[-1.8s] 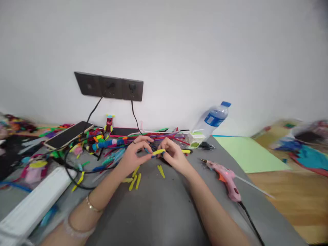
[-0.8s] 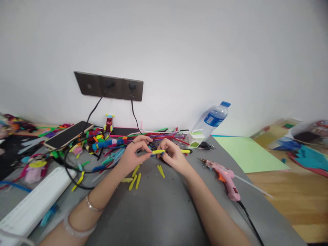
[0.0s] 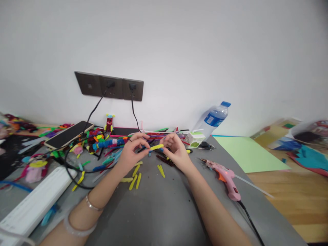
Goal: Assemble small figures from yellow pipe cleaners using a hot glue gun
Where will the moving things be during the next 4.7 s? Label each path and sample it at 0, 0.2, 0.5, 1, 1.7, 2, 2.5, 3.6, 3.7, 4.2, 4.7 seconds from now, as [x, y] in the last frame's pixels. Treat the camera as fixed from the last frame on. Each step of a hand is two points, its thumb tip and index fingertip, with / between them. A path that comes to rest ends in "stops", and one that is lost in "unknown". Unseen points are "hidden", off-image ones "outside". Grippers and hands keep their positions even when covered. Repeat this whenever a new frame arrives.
right hand: [161, 147]/[165, 142] [159, 150]/[160, 141] [158, 150]/[159, 150] [158, 150]/[159, 149] [159, 151]/[160, 151] [161, 152]/[160, 152] [160, 153]/[157, 148] [159, 150]/[157, 149] [158, 150]/[158, 149] [158, 150]/[158, 150] [163, 143]/[158, 145]

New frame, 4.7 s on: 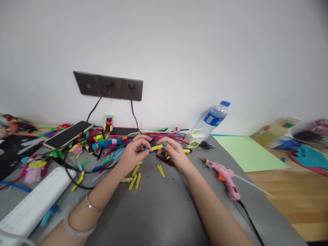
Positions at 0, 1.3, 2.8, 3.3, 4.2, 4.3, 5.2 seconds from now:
right hand: [163, 143]/[158, 145] [161, 146]/[159, 144] [158, 149]/[159, 150] [156, 152]/[158, 149] [161, 145]/[158, 146] stops

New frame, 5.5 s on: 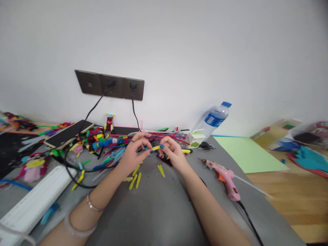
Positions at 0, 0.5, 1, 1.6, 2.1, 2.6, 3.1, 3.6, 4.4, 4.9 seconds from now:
right hand: [161, 144]/[161, 145] [160, 146]/[160, 146] [160, 146]/[160, 145] [162, 144]/[161, 142] [158, 148]/[159, 148] [157, 149]/[156, 150] [159, 146]/[158, 148] stops

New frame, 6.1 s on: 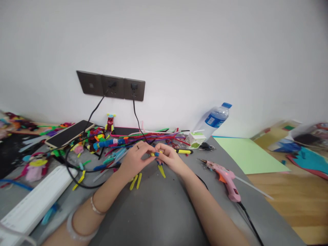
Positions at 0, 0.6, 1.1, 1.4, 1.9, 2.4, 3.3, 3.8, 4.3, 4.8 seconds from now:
short yellow pipe cleaner piece: [156, 154] [156, 154] [157, 154] [158, 156] [158, 159] [158, 160] [158, 149] [157, 149] [154, 147] [154, 147]
left hand: [154, 153]/[154, 154] [157, 156]/[156, 153] [155, 155]/[157, 153] [157, 156]/[158, 156] [159, 160]/[155, 162] [158, 159]/[155, 160] [154, 153]/[154, 150] [151, 152]/[153, 151] [148, 148]/[150, 148] [149, 148]/[153, 146]
right hand: [154, 152]/[155, 154] [156, 151]/[156, 156] [158, 150]/[157, 157] [157, 154]/[157, 159] [158, 157]/[154, 159] [157, 158]/[153, 160] [160, 146]/[161, 146] [160, 145]/[162, 146] [157, 147]/[158, 148] [157, 147]/[157, 148]

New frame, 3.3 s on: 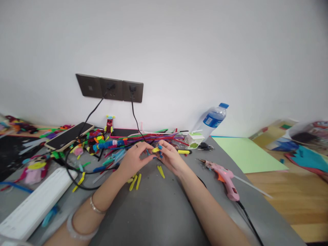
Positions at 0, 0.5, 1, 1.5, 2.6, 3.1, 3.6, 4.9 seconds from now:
short yellow pipe cleaner piece: [156, 150] [156, 149] [153, 148] stops
left hand: [153, 154]/[153, 150] [150, 153]/[152, 152] [147, 149]/[149, 149] [147, 149]/[152, 147] [146, 150]/[151, 147] [152, 151]/[152, 152] [150, 149]/[151, 153] [142, 139]/[146, 141]
right hand: [159, 146]/[160, 147] [159, 145]/[160, 147] [155, 148]/[156, 148] [155, 148]/[156, 149] [155, 147]/[154, 146] [153, 150]/[154, 150] [152, 150]/[154, 150] [155, 147]/[156, 147]

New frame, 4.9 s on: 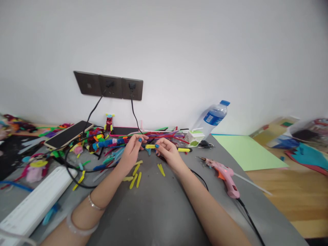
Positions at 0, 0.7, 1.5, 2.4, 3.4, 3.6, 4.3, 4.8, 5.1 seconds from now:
left hand: [142, 137]/[146, 140] [147, 142]/[146, 144] [148, 149]/[152, 147] [147, 148]/[150, 149] [146, 150]/[150, 146] [147, 149]/[151, 146] [148, 147]/[149, 147] [148, 146]/[149, 147] [150, 148]/[149, 150]

